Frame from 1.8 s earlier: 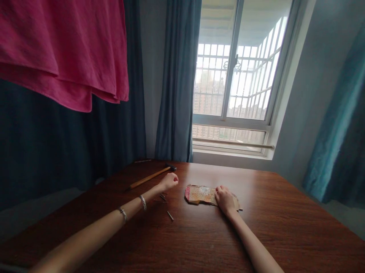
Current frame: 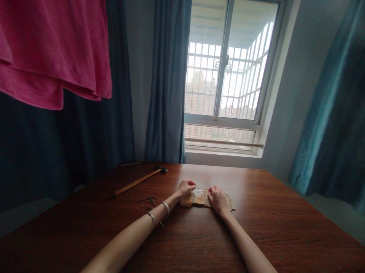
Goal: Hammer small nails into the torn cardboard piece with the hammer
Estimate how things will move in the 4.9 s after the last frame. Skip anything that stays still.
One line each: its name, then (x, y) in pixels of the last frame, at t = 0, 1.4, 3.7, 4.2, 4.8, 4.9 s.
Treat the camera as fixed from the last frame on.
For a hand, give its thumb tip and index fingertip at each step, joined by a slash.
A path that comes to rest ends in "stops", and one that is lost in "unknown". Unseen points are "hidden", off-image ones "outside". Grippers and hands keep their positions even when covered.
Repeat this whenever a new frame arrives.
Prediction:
wooden-handled hammer: (143, 180) (142, 178) (208, 194) (205, 195) stops
right hand: (210, 192)/(210, 193) (128, 191)/(129, 183) (213, 212)/(222, 220) (210, 209)/(218, 217) (210, 209)/(219, 217) (210, 211)/(220, 219)

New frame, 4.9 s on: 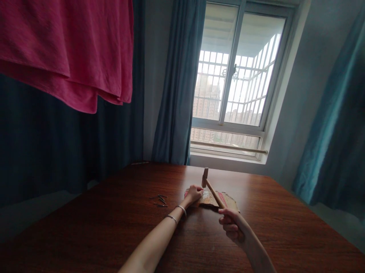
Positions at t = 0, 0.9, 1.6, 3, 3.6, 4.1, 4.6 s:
wooden-handled hammer: (215, 196) (215, 193) (215, 193) (216, 197) (232, 197) (244, 205) (244, 205)
right hand: (219, 209)/(228, 217) (220, 208)/(226, 214) (220, 207)/(229, 214) (222, 211)/(227, 214) (234, 211)/(237, 214) (245, 218)/(248, 224) (245, 219)/(249, 226)

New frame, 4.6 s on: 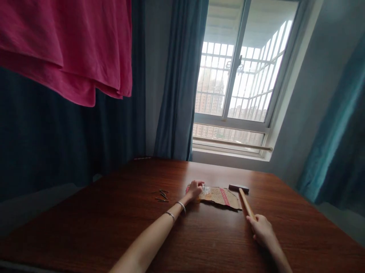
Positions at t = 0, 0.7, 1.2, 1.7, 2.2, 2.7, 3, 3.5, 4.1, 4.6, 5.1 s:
wooden-handled hammer: (246, 203) (246, 205) (246, 206) (246, 206) (246, 207) (248, 212) stops
small metal nail: hidden hidden hidden hidden (157, 189) (190, 188) (206, 194) (211, 196) (207, 186) stops
left hand: (201, 187)/(205, 184) (199, 184)/(204, 181) (173, 178)/(175, 178) (156, 192)/(154, 193) (154, 191)/(153, 194) (191, 187)/(191, 189) (206, 196)/(205, 199) (206, 196)/(206, 198) (198, 184)/(202, 179) (199, 187)/(203, 183) (206, 186)/(206, 186)
right hand: (247, 216)/(251, 223) (249, 220)/(251, 226) (250, 216)/(252, 217) (251, 217)/(252, 219) (252, 218)/(252, 219) (222, 197)/(218, 194) (209, 193)/(206, 193) (213, 192)/(210, 193) (209, 183)/(206, 184) (209, 184)/(206, 184) (208, 187)/(205, 188)

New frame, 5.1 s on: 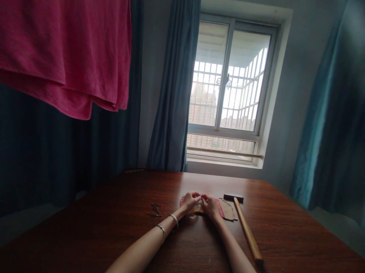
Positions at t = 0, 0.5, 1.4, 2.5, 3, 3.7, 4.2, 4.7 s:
wooden-handled hammer: (242, 221) (242, 221) (239, 213) (213, 202) (211, 204) (211, 204) (211, 204) (214, 201)
right hand: (203, 197)/(200, 199) (203, 199)/(200, 202) (245, 224)/(249, 221) (222, 216)/(221, 221) (219, 215)/(220, 221) unknown

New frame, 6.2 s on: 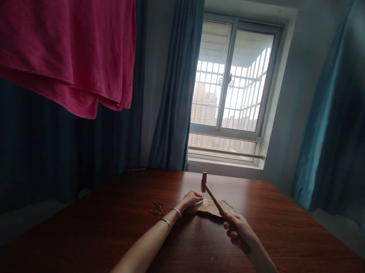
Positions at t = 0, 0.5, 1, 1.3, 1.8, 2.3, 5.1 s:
wooden-handled hammer: (215, 201) (215, 201) (221, 201) (238, 204) (247, 213) (246, 214) (244, 206)
right hand: (222, 210)/(224, 216) (222, 211)/(222, 215) (229, 213)/(229, 218) (241, 220)/(240, 221) (251, 226)/(250, 225) (253, 228)/(252, 227) (225, 213)/(224, 220)

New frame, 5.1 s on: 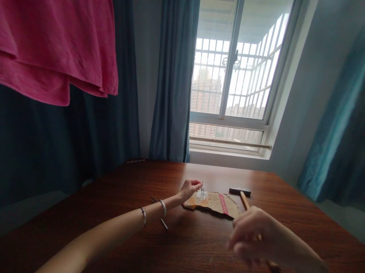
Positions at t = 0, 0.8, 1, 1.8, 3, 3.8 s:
small metal nail: (202, 184) (208, 186) (207, 188) (204, 190) stops
left hand: (203, 184)/(202, 186) (201, 181)/(203, 180) (196, 178)/(199, 177) (204, 182)/(206, 182) (206, 191)/(206, 191) (205, 191)/(205, 191)
right hand: (225, 219)/(224, 224) (209, 183)/(207, 184) (208, 185)/(206, 187) (206, 190)/(203, 190) (236, 198)/(233, 194) unknown

